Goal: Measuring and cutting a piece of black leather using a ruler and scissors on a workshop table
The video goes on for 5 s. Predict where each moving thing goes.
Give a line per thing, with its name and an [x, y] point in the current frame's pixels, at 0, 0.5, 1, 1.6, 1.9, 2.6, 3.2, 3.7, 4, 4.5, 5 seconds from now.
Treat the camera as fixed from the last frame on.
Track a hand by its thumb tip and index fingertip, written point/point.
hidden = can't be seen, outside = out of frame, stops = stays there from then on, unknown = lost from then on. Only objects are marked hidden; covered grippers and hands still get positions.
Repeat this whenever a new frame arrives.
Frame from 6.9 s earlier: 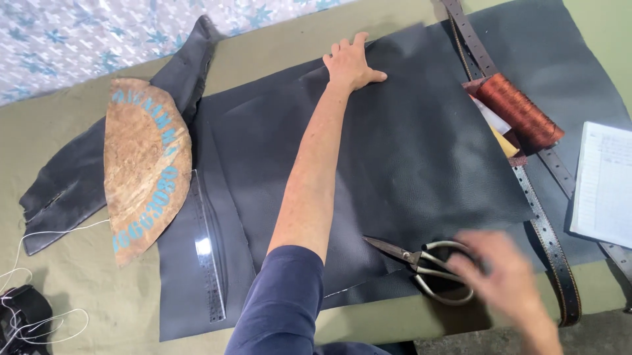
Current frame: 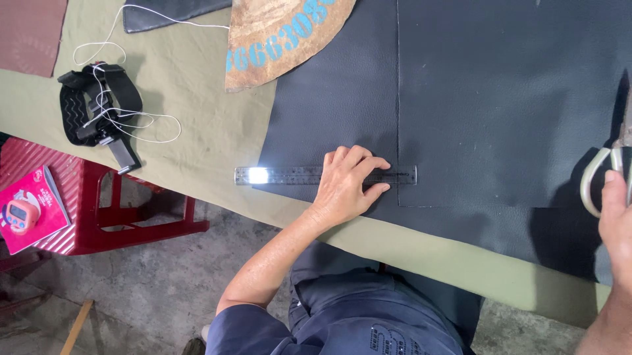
large metal scissors: hidden [530, 244] [508, 272] [545, 246] [607, 211] [626, 202] outside [616, 259] [607, 267] [541, 320] [464, 329]
clear plastic ruler: [326, 176] [327, 187] [327, 192] [327, 192] [327, 192] [327, 192] [327, 192] [327, 192] [327, 192] [344, 213] [333, 255]
black leather sheet: [513, 94] [513, 94] [513, 94] [513, 94] [539, 103] [542, 107] [555, 104] [555, 160] [517, 196] stops
left hand: [386, 185]/[386, 167] [387, 197]/[386, 178] [401, 159]/[398, 128] [416, 194]/[425, 159] [408, 213]/[434, 177] [410, 195]/[423, 203] [439, 190]/[470, 190] [440, 264]/[449, 270] [426, 258]/[422, 248] [394, 207]/[405, 196] [407, 243]/[410, 238]

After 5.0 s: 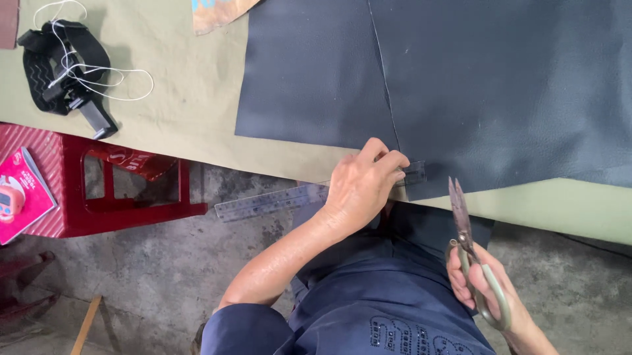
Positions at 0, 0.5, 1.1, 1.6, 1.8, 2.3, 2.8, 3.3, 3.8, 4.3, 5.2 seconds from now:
large metal scissors: [467, 251] [450, 239] [450, 239] [484, 236] [490, 231] [490, 231] [488, 255] [453, 244] [456, 246] [480, 271] [448, 254]
clear plastic ruler: [322, 193] [325, 193] [326, 191] [347, 184] [341, 168] [320, 151] [329, 193] [333, 194] [326, 194] stops
left hand: [400, 171]/[402, 164] [400, 175]/[401, 167] [403, 186]/[398, 164] [408, 167]/[413, 140] [416, 154]/[417, 124] [418, 141]/[415, 103] [405, 186]/[406, 166] [407, 186]/[413, 169] [379, 193]/[394, 185] stops
right hand: [472, 268]/[456, 272] [447, 244]/[436, 259] [449, 246]/[438, 258] [484, 245]/[462, 254] [491, 240]/[467, 250] [490, 243]/[466, 249] [493, 275]/[465, 270] [456, 258]/[436, 266] [465, 260]/[431, 262] [501, 290]/[460, 294] [448, 259]/[441, 278]

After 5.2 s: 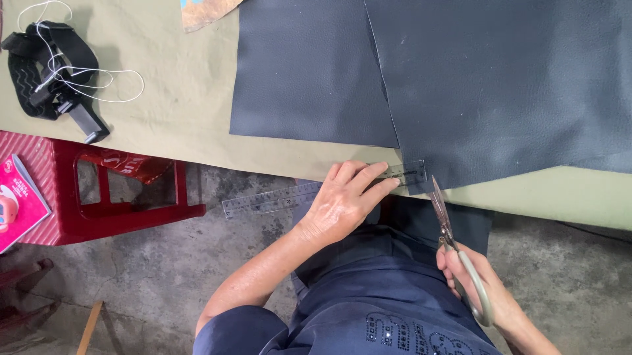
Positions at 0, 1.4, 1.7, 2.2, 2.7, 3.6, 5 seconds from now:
right hand: [449, 251]/[443, 271] [442, 248]/[441, 273] [442, 249]/[442, 274] [443, 247]/[444, 274] [447, 253]/[446, 274] [470, 278]/[450, 282] [460, 269]/[450, 281]

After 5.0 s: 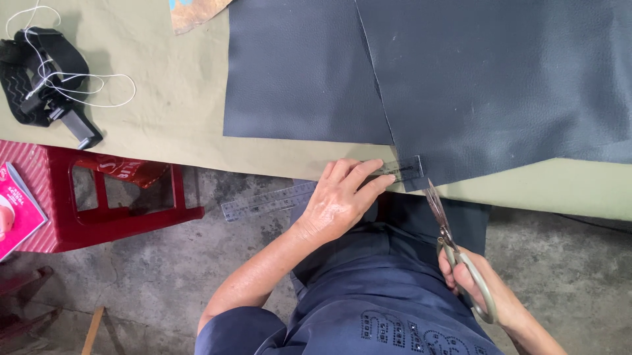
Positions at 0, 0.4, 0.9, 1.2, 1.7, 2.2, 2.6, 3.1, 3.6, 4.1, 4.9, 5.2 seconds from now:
right hand: [458, 265]/[449, 277] [453, 261]/[447, 274] [454, 258]/[446, 272] [451, 251]/[447, 272] [450, 251]/[449, 272] [448, 251]/[447, 271] [448, 251]/[447, 271] [445, 249]/[450, 273] [442, 248]/[449, 272] stops

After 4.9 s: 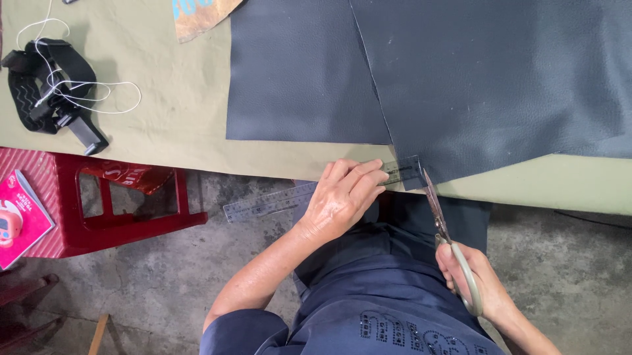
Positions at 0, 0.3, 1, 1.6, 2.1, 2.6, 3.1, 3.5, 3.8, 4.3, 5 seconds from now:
clear plastic ruler: [322, 190] [322, 190] [323, 188] [324, 186] [324, 187] [325, 188] [324, 187] [325, 186] [288, 152] [275, 94] [275, 94]
left hand: [381, 185]/[382, 175] [381, 185]/[382, 175] [382, 182]/[383, 174] [383, 181]/[384, 172] [384, 183]/[385, 172] [383, 184]/[384, 173] [383, 183]/[384, 172] [382, 180]/[384, 169] [353, 129]/[353, 113] [359, 136]/[361, 121] [413, 184]/[400, 159]
right hand: [443, 244]/[449, 272] [443, 243]/[450, 272] [443, 245]/[455, 272] [443, 246]/[455, 271] [441, 247]/[455, 270] [440, 246]/[440, 269] [444, 241]/[436, 261] [442, 240]/[441, 263] [439, 241]/[441, 261] [453, 256]/[429, 251] [458, 252]/[438, 262]

